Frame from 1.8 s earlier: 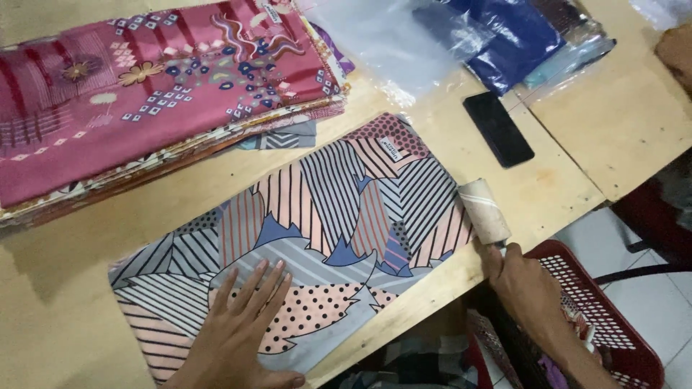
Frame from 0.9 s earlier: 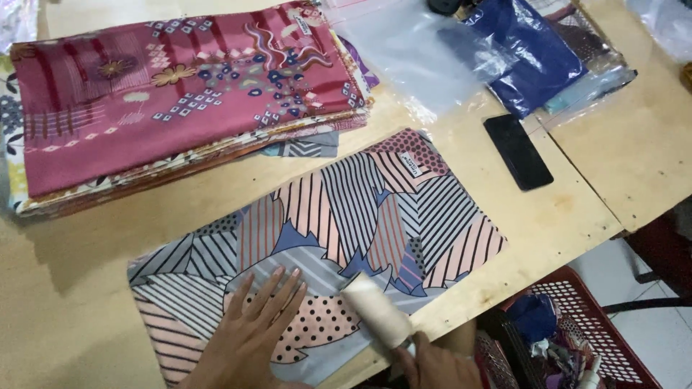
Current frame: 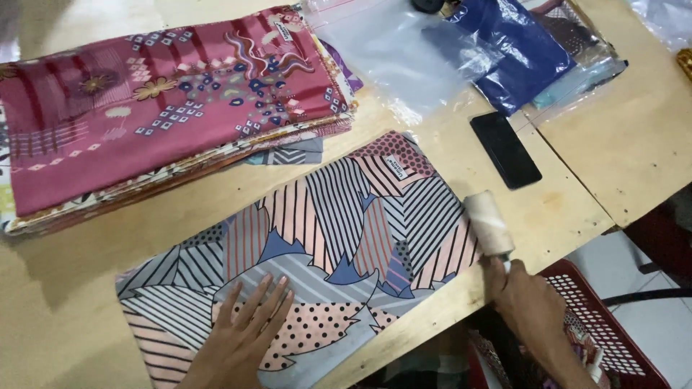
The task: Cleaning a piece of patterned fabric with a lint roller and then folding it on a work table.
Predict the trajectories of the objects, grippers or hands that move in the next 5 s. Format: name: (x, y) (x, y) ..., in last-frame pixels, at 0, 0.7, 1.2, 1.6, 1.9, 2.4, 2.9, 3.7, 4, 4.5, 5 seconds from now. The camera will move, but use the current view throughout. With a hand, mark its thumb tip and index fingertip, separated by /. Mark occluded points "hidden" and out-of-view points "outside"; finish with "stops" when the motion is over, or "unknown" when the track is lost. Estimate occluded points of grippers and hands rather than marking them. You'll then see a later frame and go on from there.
lint roller: (491, 231) (359, 300) (344, 330) (350, 326) (354, 322) (339, 326) (301, 341) outside outside outside (307, 288)
right hand: (495, 262)/(507, 284) (390, 340)/(381, 319) (371, 370)/(373, 369) (402, 359)/(407, 354) (444, 261)/(445, 253) (414, 264)/(403, 221) (411, 265)/(400, 221) (409, 263)/(398, 221) (410, 267)/(398, 223) (418, 263)/(402, 223) (394, 225)/(379, 178)

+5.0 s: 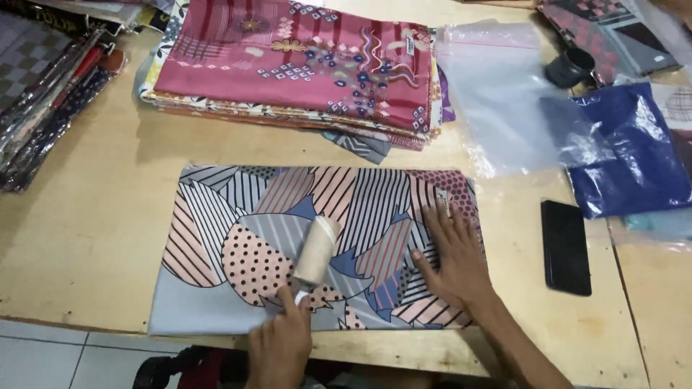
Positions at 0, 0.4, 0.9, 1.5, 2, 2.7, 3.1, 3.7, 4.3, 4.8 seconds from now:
lint roller: (314, 259) (285, 258) (198, 240) (160, 234) (298, 236) (287, 239) (256, 228) (167, 207) (318, 218) (329, 219)
left hand: (306, 303)/(294, 300) (283, 303)/(258, 301) (206, 282)/(181, 293) (163, 275)/(144, 292) (286, 281)/(274, 281) (281, 279)/(258, 280) (252, 266)/(232, 271) (172, 245)/(153, 262) (309, 260)/(291, 260) (324, 258)/(301, 250)
right hand: (414, 249)/(425, 204) (409, 248)/(416, 205) (408, 249)/(414, 205) (412, 247)/(417, 206) (418, 206)/(431, 170) (412, 206)/(425, 172) (411, 206)/(424, 171) (412, 207)/(424, 172) (418, 205)/(434, 171) (420, 203)/(434, 171)

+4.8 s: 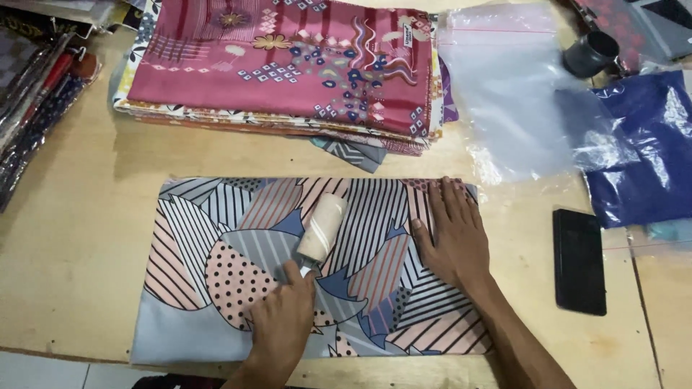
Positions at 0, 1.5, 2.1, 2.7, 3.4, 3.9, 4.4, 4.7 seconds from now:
lint roller: (319, 234) (128, 207) (305, 251) (210, 222) (133, 214) (262, 296) (202, 293) (151, 295)
left hand: (313, 278)/(290, 269) (137, 240)/(128, 252) (300, 297)/(280, 297) (213, 263)/(191, 276) (130, 252)/(112, 271) (252, 343)/(233, 354) (203, 340)/(185, 360) (157, 344)/(137, 367)

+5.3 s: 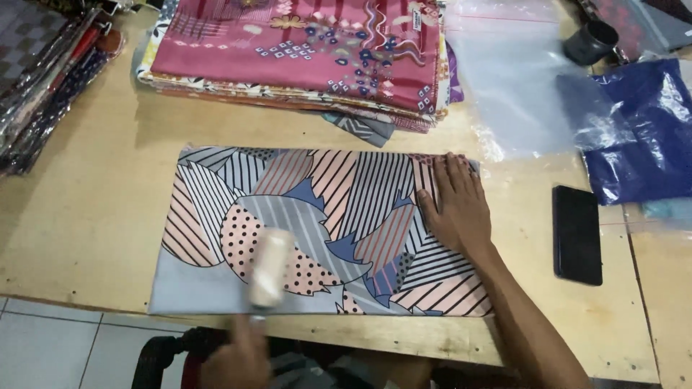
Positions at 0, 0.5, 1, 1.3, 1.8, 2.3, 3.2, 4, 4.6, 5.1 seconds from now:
lint roller: (268, 276) (265, 272) (155, 270) (167, 262) (337, 248) (269, 235) (119, 221) (328, 213) (168, 177) (139, 175)
left hand: (260, 323)/(246, 322) (261, 316)/(245, 330) (156, 313)/(141, 318) (175, 305)/(167, 327) (330, 293)/(314, 298) (269, 279)/(248, 281) (130, 257)/(106, 275) (322, 255)/(306, 257) (169, 213)/(145, 218) (135, 206)/(141, 228)

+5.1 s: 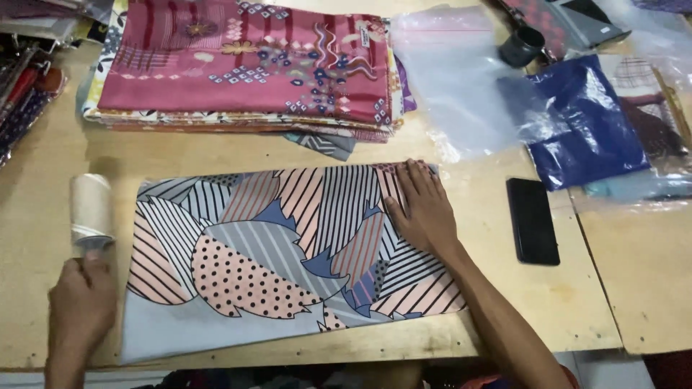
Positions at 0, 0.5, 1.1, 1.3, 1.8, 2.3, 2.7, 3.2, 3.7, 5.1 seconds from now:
lint roller: (92, 218) (333, 191) (467, 184) (492, 181) (492, 183) (498, 190) stops
grey and pink leaf-patterned fabric: (292, 251) (292, 251) (292, 251) (292, 251) (293, 252) (293, 254) (299, 248) (301, 248) (244, 258) (330, 244)
left hand: (90, 251)/(100, 273) (317, 239)/(322, 250) (208, 255)/(201, 249) (149, 285)/(134, 277) (142, 319)/(135, 338) (135, 330)/(105, 323) (147, 328)/(148, 317) (143, 332)/(159, 312) (38, 355)/(31, 318) (389, 323)/(409, 296)
right hand: (387, 196)/(399, 162) (358, 241)/(339, 233) (457, 221)/(466, 216) (483, 215)/(488, 219) (453, 229)/(481, 216) (245, 255)/(257, 225) (109, 248)/(140, 235) (149, 222)/(144, 219) (76, 211)/(70, 209) (382, 184)/(383, 198)

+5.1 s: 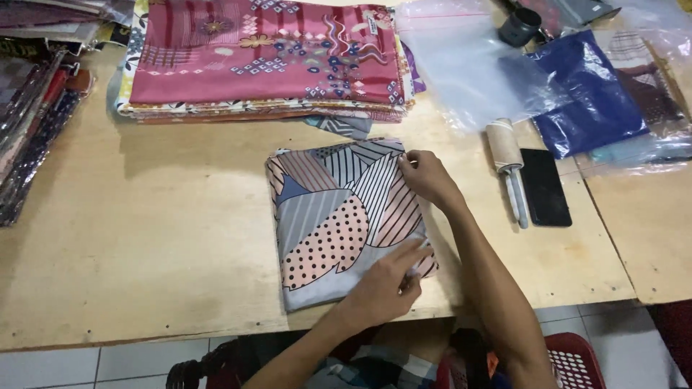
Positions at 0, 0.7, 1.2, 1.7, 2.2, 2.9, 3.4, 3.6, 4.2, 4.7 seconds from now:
left hand: (417, 277)/(433, 252) (325, 235)/(309, 208) (325, 232)/(303, 203) (320, 190)/(298, 164) (345, 212)/(319, 176) (333, 225)/(319, 190) (316, 202)/(300, 171) (335, 240)/(329, 202) (346, 285)/(347, 226) (340, 302)/(357, 255)
right hand: (398, 156)/(398, 171) (422, 218)/(427, 199) (425, 225)/(427, 203) (366, 217)/(382, 190) (355, 185)/(364, 159) (347, 222)/(349, 187) (353, 218)/(360, 188) (338, 243)/(341, 207) (386, 236)/(395, 201) (445, 210)/(444, 223)

